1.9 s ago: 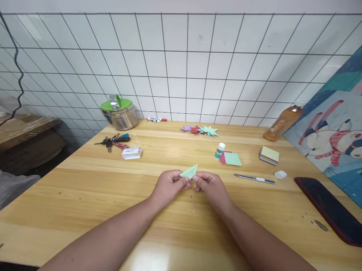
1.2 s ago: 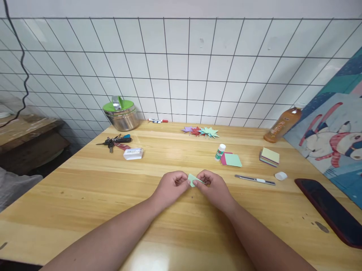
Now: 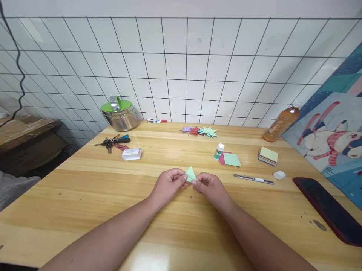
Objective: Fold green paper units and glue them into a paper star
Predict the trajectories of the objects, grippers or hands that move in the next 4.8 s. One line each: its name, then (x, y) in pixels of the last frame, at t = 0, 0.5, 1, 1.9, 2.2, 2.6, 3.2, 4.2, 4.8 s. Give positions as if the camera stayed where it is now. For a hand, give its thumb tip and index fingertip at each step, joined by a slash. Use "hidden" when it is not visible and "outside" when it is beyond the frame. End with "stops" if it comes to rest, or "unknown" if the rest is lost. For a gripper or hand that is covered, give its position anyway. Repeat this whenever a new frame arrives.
folded light green paper unit: (191, 175) (194, 184) (191, 187) (192, 189) (192, 190) (191, 184) (190, 186) (193, 191) (191, 184)
left hand: (190, 176)/(189, 179) (193, 180)/(193, 185) (190, 177)/(190, 184) (189, 181)/(189, 188) (190, 181)/(189, 188) (189, 176)/(189, 183) (192, 179)/(191, 185) (192, 183)/(190, 188) (188, 178)/(186, 186)

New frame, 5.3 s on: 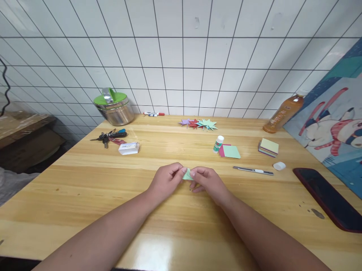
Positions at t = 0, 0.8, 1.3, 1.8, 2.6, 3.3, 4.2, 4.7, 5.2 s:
left hand: (186, 169)/(183, 179) (186, 169)/(184, 180) (187, 169)/(185, 181) (192, 174)/(185, 177) (191, 175)/(188, 179) (185, 173)/(191, 174) (190, 176)/(190, 184) (188, 174)/(189, 181) (189, 173)/(189, 172)
right hand: (190, 172)/(190, 178) (188, 177)/(190, 183) (188, 177)/(193, 182) (190, 174)/(195, 181) (193, 175)/(191, 167) (195, 169)/(192, 176) (190, 178)/(188, 170) (197, 173)/(192, 164) (193, 176)/(194, 174)

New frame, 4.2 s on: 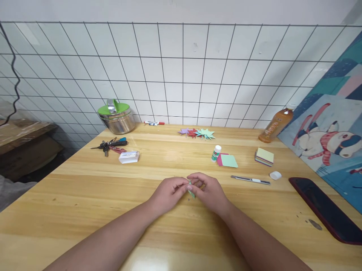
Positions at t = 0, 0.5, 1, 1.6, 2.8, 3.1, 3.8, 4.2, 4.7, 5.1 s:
left hand: (189, 186)/(189, 194) (187, 184)/(187, 191) (188, 182)/(188, 182) (188, 181)/(187, 183) (190, 183)/(189, 186) (191, 183)/(189, 186) (188, 182)/(189, 183) (188, 181)/(189, 182) (190, 182)/(190, 186) (189, 181)/(189, 177)
right hand: (189, 187)/(187, 179) (196, 182)/(191, 173) (192, 185)/(193, 183) (198, 188)/(190, 186) (190, 184)/(190, 181) (191, 183)/(189, 183) (193, 182)/(191, 182) (194, 186)/(192, 186) (193, 186)/(188, 188) (191, 187)/(188, 186)

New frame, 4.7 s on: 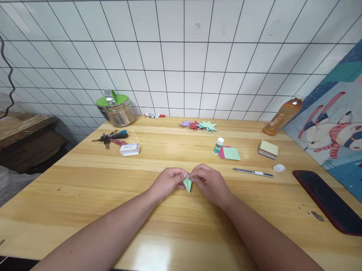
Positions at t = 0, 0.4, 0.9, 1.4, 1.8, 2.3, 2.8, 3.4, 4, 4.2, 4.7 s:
folded light green paper unit: (188, 183) (187, 182) (188, 178) (189, 173) (190, 172) (191, 174) (189, 177) (188, 169) (189, 167) (186, 176) (188, 168)
left hand: (191, 174)/(192, 178) (190, 173)/(191, 169) (190, 172)/(188, 163) (194, 178)/(189, 161) (193, 178)/(187, 179) (194, 178)/(191, 177) (192, 176)/(188, 181) (189, 172)/(185, 175) (190, 172)/(191, 170) (185, 166)/(189, 171) (189, 173)/(191, 175)
right hand: (194, 178)/(189, 180) (193, 179)/(190, 178) (193, 175)/(192, 175) (192, 173)/(192, 172) (193, 172)/(194, 173) (193, 171)/(196, 174) (191, 172)/(194, 175) (191, 174)/(195, 176) (192, 175)/(197, 178) (189, 180)/(194, 183) (192, 174)/(197, 179)

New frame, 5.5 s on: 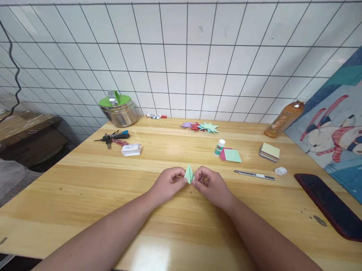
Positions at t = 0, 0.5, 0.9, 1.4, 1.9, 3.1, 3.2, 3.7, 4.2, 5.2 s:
left hand: (190, 179)/(190, 182) (190, 182)/(190, 184) (188, 182)/(190, 185) (186, 182)/(188, 185) (186, 182)/(188, 185) (186, 177)/(192, 171) (185, 178)/(194, 170) (189, 173)/(193, 172) (190, 172)/(191, 176) (189, 173)/(190, 177)
right hand: (193, 182)/(197, 182) (190, 185)/(193, 181) (192, 186)/(192, 181) (195, 184)/(192, 181) (193, 186)/(192, 184) (198, 178)/(197, 179) (198, 178)/(197, 180) (198, 177)/(198, 179) (200, 174)/(199, 178) (204, 174)/(196, 157)

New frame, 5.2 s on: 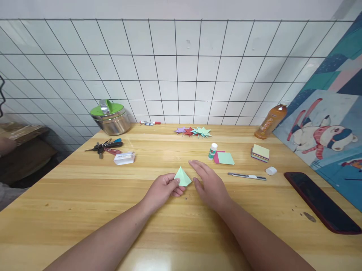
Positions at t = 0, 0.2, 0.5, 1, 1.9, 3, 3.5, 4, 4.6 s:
left hand: (183, 179)/(185, 182) (182, 178)/(184, 182) (184, 181)/(184, 184) (184, 179)/(186, 182) (187, 181)/(188, 186) stops
right hand: (198, 179)/(190, 163) (200, 186)/(182, 180) (192, 184)/(183, 184) (191, 182)/(190, 182) (187, 183)/(189, 173) (189, 179)/(188, 179) (187, 181)/(188, 172) (190, 179)/(186, 180) (188, 181)/(186, 181)

